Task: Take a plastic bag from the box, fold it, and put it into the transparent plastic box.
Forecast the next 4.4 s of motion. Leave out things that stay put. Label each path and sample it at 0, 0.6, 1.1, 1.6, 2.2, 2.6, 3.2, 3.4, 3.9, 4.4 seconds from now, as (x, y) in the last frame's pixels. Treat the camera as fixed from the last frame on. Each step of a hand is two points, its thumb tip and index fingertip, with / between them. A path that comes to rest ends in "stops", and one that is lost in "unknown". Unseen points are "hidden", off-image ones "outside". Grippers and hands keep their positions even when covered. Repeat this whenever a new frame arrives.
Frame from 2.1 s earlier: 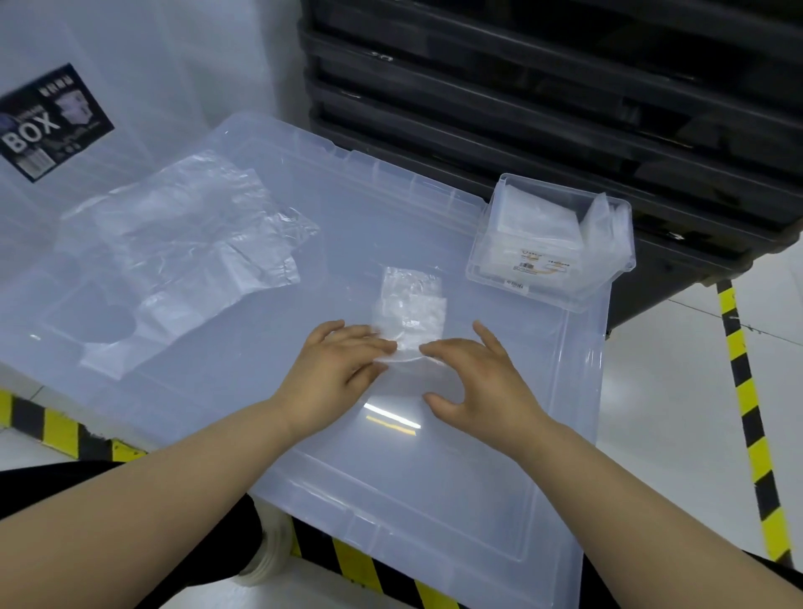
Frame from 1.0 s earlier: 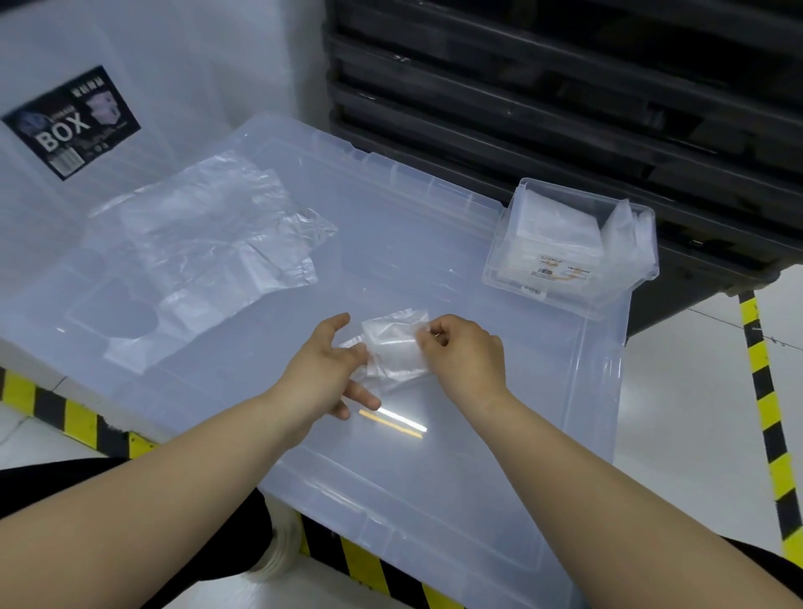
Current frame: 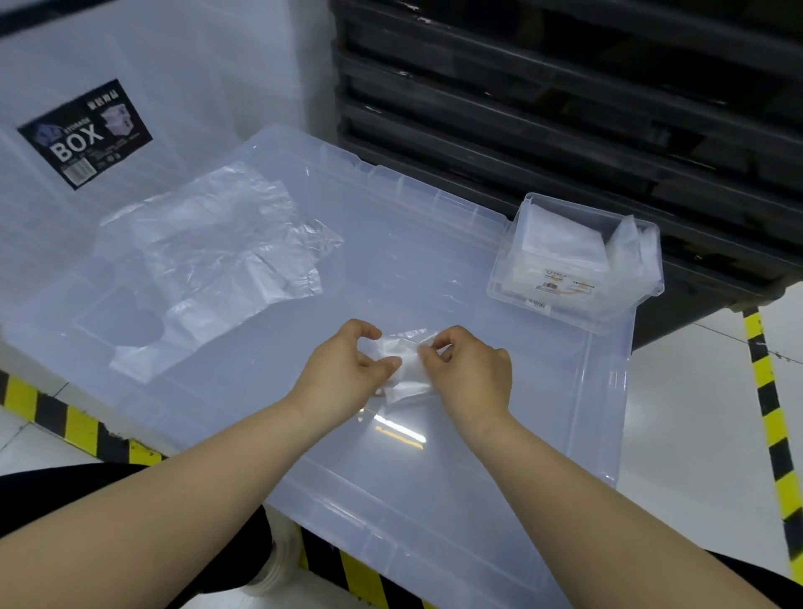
small folded translucent plastic bag: (405, 365) (414, 366) (418, 366) (403, 369) (404, 361) (415, 328) (393, 299) (412, 348) (409, 360) (415, 362)
left hand: (397, 351)/(382, 331) (397, 362)/(382, 366) (409, 381)/(407, 312) (393, 376)/(374, 324) (410, 342)/(398, 321) (405, 326)/(407, 315) (380, 296)/(386, 300) (404, 341)/(405, 331) (390, 337)/(384, 290) (430, 457)/(422, 399)
right hand: (428, 329)/(432, 337) (430, 343)/(440, 313) (429, 348)/(442, 308) (436, 354)/(437, 351) (425, 353)/(436, 355) (418, 343)/(417, 342) (449, 304)/(450, 319) (428, 325)/(437, 321) (435, 369)/(436, 338) (455, 368)/(447, 336)

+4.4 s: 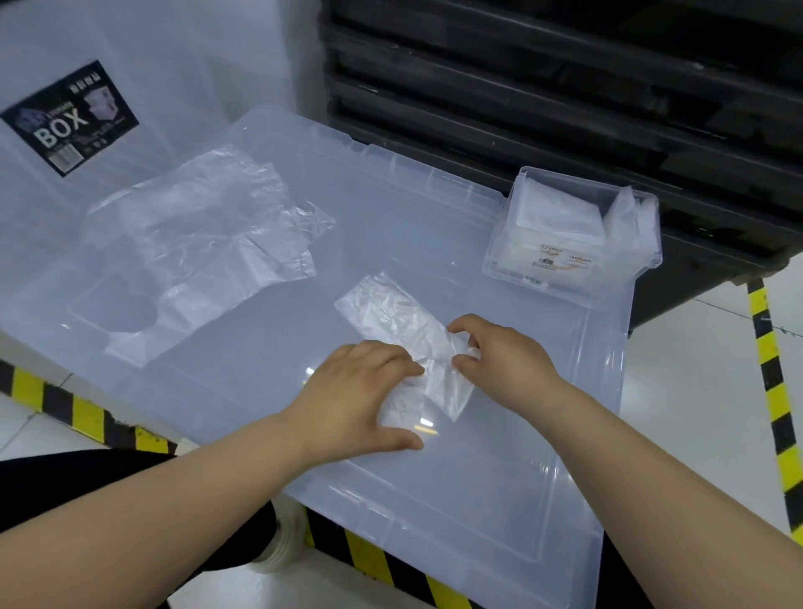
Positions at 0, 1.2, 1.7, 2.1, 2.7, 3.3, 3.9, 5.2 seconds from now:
small folded translucent plastic bag: (409, 342) (404, 331) (416, 326) (409, 330) (408, 329) (415, 330) (414, 338) (429, 312)
left hand: (425, 434)/(417, 377) (397, 375)/(404, 357) (397, 333)/(402, 348) (381, 330)/(365, 304) (375, 338)/(368, 321) (391, 336)/(388, 324) (406, 351)/(407, 295) (422, 296)/(412, 295)
right hand: (450, 346)/(443, 315) (429, 345)/(444, 313) (429, 344)/(432, 350) (427, 337)/(434, 346) (429, 336)/(432, 349) (433, 333)/(434, 343) (418, 335)/(424, 291) (450, 311)/(468, 279)

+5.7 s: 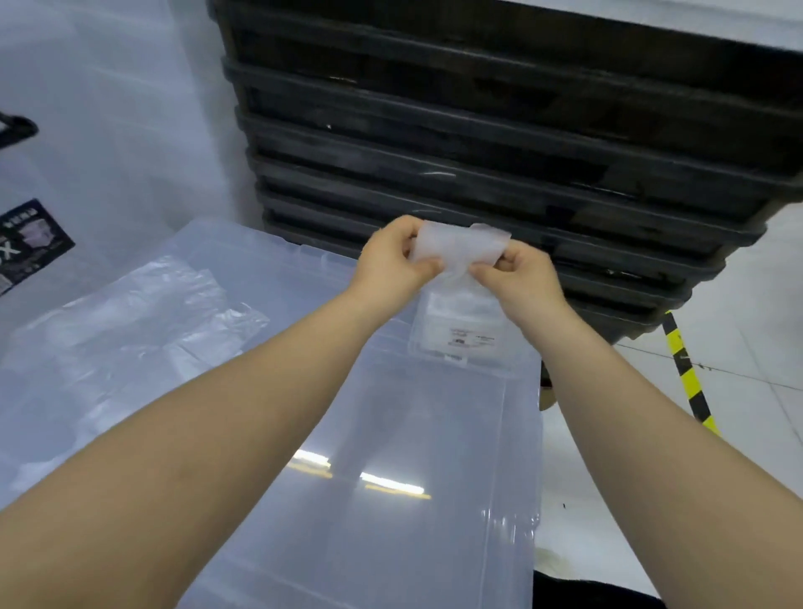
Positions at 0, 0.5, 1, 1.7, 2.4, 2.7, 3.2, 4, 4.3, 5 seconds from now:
small folded translucent plastic bag: (459, 255) (459, 280) (459, 293) (466, 298) stops
translucent plastic bag with handles: (136, 370) (136, 370) (136, 370) (136, 370) (142, 361) (147, 362) (261, 395) (298, 446) (309, 442) (317, 441)
left hand: (444, 261)/(439, 242) (443, 270)/(435, 259) (442, 293)/(422, 267) (302, 365)/(314, 349) (172, 401)/(172, 407) (184, 381)/(187, 388) (263, 458)/(265, 452) (241, 488)/(229, 496) (248, 402)/(251, 388) (343, 463)/(339, 455)
right hand: (466, 266)/(463, 252) (487, 270)/(487, 260) (486, 280)/(474, 250) (372, 389)/(374, 387) (338, 431)/(356, 370) (337, 439)/(347, 370) (340, 439)/(323, 419) (404, 461)/(407, 449) (409, 452)/(407, 408) (416, 436)/(412, 403)

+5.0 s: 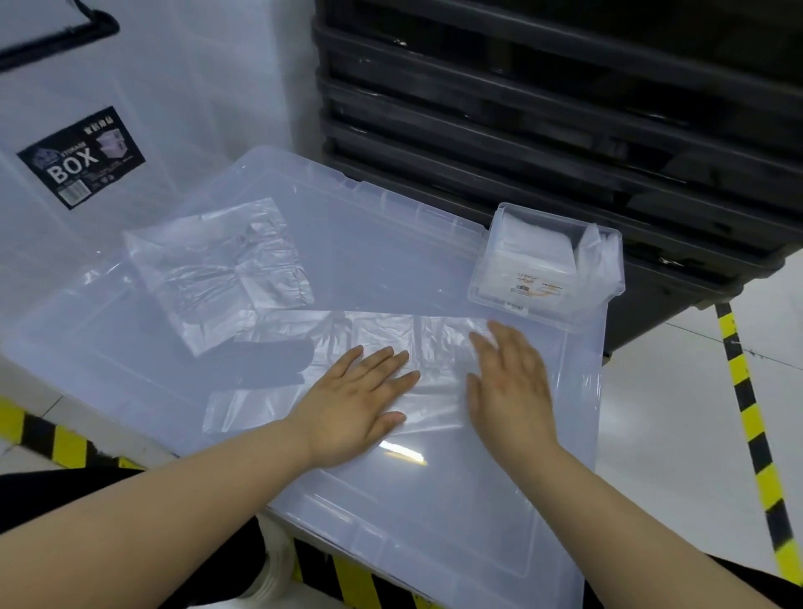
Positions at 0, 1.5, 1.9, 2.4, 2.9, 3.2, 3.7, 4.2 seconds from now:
translucent plastic bag with handles: (376, 370) (402, 363) (405, 369) (406, 368) (405, 368) (398, 366) (398, 372) (368, 365)
left hand: (405, 391)/(394, 388) (338, 349)/(328, 371) (352, 328)/(348, 317) (438, 398)/(432, 335) (411, 395)/(386, 325) (355, 338)/(347, 321) (379, 366)/(357, 360) (352, 371)/(340, 378)
right hand: (477, 375)/(473, 344) (510, 359)/(504, 376) (511, 359)/(514, 371) (526, 360)/(522, 339) (464, 378)/(480, 333) (481, 380)/(491, 336) (483, 375)/(485, 331) (465, 363)/(474, 309)

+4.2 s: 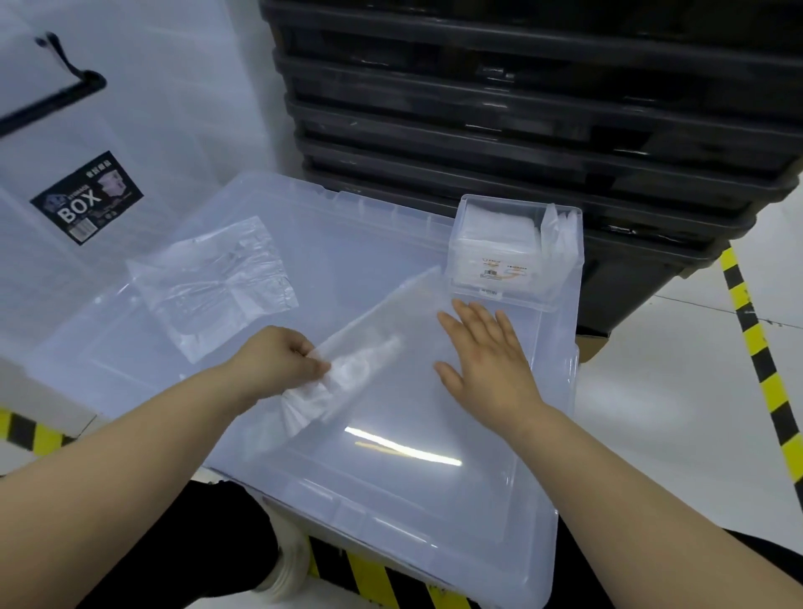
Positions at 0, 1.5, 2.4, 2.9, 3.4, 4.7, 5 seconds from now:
translucent plastic bag with handles: (351, 359) (360, 381) (343, 335) (341, 345) (332, 340) (344, 370) (344, 372)
left hand: (329, 363)/(315, 369) (348, 420)/(354, 419) (347, 358)/(351, 356) (357, 405)/(343, 392) (325, 398)/(340, 398) (328, 359)/(322, 350) (313, 355)/(295, 322)
right hand: (434, 347)/(439, 296) (385, 402)/(384, 414) (371, 364)/(370, 381) (406, 360)/(415, 334) (383, 418)/(362, 402) (371, 356)/(371, 371) (370, 347)/(373, 366)

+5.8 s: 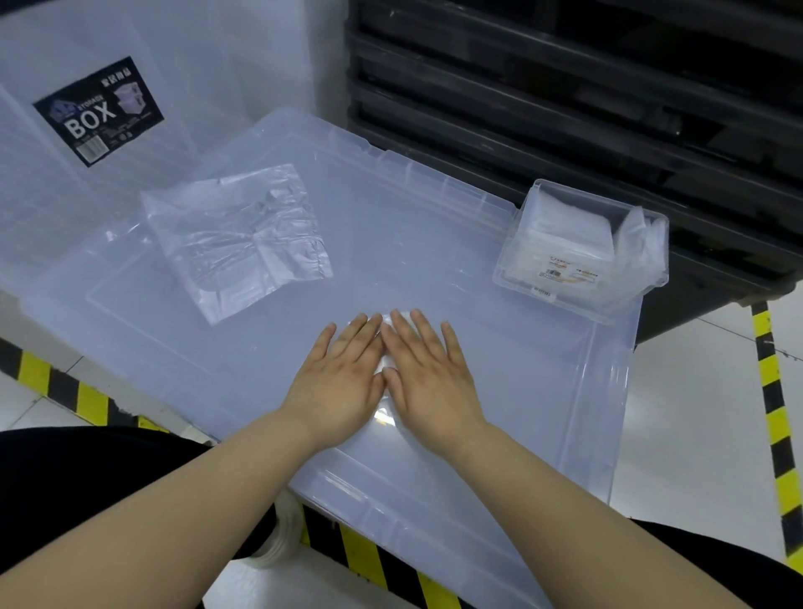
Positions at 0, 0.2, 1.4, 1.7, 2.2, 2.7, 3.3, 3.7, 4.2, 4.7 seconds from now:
translucent plastic bag with handles: (384, 358) (393, 357) (401, 360) (454, 300) (593, 186) (581, 214) (556, 221) (566, 220) (578, 219) (578, 219)
crinkled translucent plastic bag: (238, 239) (238, 239) (238, 239) (238, 239) (238, 239) (238, 239) (238, 239) (238, 239) (238, 239) (252, 229)
left hand: (380, 374)/(391, 305) (382, 369)/(385, 303) (405, 331)/(394, 324) (440, 278)/(435, 239) (544, 182)/(545, 185) (548, 206)/(532, 223) (538, 216)/(514, 201) (468, 249)/(475, 242) (287, 293)/(265, 257) (248, 327)/(254, 318)
right hand: (389, 363)/(390, 337) (406, 370)/(403, 306) (415, 361)/(429, 302) (454, 312)/(462, 284) (597, 200)/(596, 190) (595, 203)/(596, 165) (558, 231)/(541, 219) (549, 207)/(537, 196) (440, 334)/(439, 344) (436, 332)/(438, 322)

